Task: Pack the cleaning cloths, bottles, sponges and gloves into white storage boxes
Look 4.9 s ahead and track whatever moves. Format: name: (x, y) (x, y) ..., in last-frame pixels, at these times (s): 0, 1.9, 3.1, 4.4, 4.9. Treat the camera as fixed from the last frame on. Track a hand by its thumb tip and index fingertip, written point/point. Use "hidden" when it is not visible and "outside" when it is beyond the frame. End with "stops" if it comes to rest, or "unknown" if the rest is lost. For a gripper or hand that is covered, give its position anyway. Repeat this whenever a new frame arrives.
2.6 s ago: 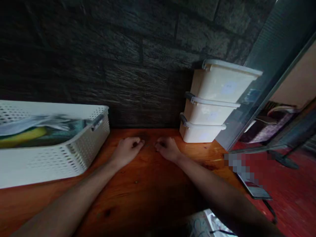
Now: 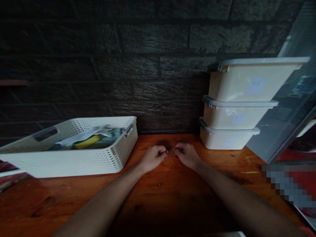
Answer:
white plastic storage box: (249, 84) (256, 72) (168, 138) (170, 151) (168, 159)
gray storage box lid: (259, 63) (264, 45) (166, 117) (170, 130) (168, 139)
left hand: (167, 153)/(167, 158) (234, 68)/(211, 51) unknown
right hand: (177, 151)/(173, 153) (279, 69)/(289, 46) (191, 127)/(202, 112) (194, 137)/(194, 127) (202, 130)/(192, 126)

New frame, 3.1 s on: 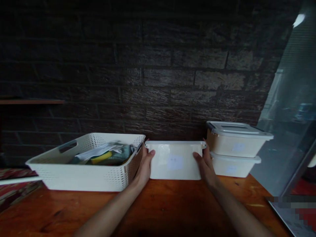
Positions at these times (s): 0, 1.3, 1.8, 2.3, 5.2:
white plastic storage box: (175, 162) (176, 175) (175, 183) (175, 193) (175, 193)
gray storage box lid: (175, 142) (177, 154) (175, 163) (178, 166) (275, 211)
right hand: (197, 154)/(205, 139) (198, 163)/(199, 152) (206, 156)/(196, 150) (198, 162)/(198, 153) (315, 206)/(301, 195)

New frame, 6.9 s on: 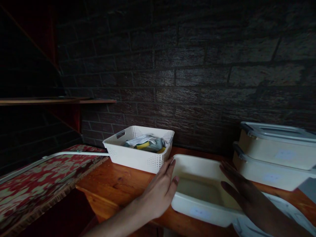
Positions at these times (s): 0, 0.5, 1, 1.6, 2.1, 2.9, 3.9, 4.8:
green cleaning cloth: (156, 144) (156, 144) (156, 144) (161, 144) (154, 140) (165, 116) (207, 134) (206, 133)
left hand: (178, 176)/(178, 160) (171, 160)/(176, 156) (159, 146)/(157, 145) (161, 150)/(161, 147) (157, 128)/(155, 130) (144, 95)/(144, 97) (176, 108)/(175, 113) (176, 108)/(176, 113)
right hand: (226, 187)/(223, 167) (222, 168)/(216, 159) (180, 134)/(179, 137) (160, 138)/(163, 138) (159, 138)/(162, 135) (188, 97)/(191, 104) (242, 108)/(238, 114) (244, 109)/(238, 117)

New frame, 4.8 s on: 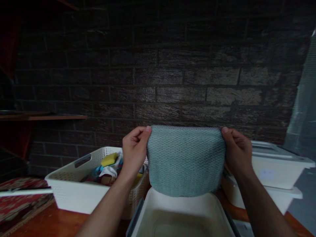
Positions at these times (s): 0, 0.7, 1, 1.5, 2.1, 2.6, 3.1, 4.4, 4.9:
green cleaning cloth: (186, 160) (189, 162) (185, 157) (182, 157) (184, 165) (187, 163) (193, 160) (192, 159) (182, 158)
left hand: (151, 129)/(153, 134) (152, 129)/(153, 136) (148, 128)/(152, 132) (147, 127)/(148, 128) (145, 126)/(147, 129) (146, 126)/(149, 130) (155, 131)/(155, 137) (151, 129)/(153, 134) (146, 127)/(147, 130)
right hand: (224, 130)/(220, 138) (224, 131)/(223, 136) (221, 131)/(221, 134) (221, 129)/(219, 131) (223, 130)/(221, 131) (223, 131)/(223, 131) (229, 130)/(229, 130) (229, 133)/(232, 136) (222, 129)/(220, 136)

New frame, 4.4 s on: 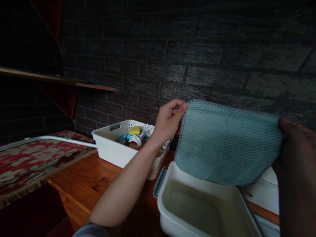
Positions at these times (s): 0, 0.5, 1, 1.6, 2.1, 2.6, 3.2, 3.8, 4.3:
green cleaning cloth: (226, 143) (213, 140) (227, 151) (213, 176) (230, 167) (219, 149) (219, 144) (224, 154) (234, 169)
left hand: (189, 104)/(188, 111) (179, 104)/(179, 107) (190, 114)/(187, 114) (213, 131)/(215, 136) (196, 122)/(200, 118) (192, 112)/(189, 117) (187, 106)/(187, 110) (183, 115)/(182, 120) (217, 142)/(220, 138)
right hand: (277, 125)/(281, 129) (274, 118)/(268, 126) (277, 122)/(273, 130) (230, 141)/(227, 123) (254, 129)/(247, 138) (265, 122)/(261, 128) (271, 121)/(267, 129) (273, 120)/(266, 132) (254, 126)/(248, 139)

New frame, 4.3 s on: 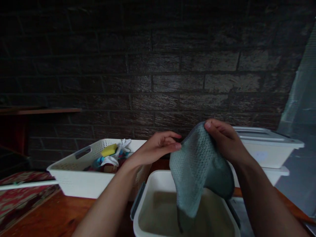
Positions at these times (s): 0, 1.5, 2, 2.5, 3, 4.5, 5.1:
green cleaning cloth: (198, 167) (160, 160) (149, 149) (179, 137) (179, 135) (180, 161) (191, 165)
right hand: (205, 124)/(206, 136) (191, 138)/(175, 145) (174, 161)/(169, 139) unknown

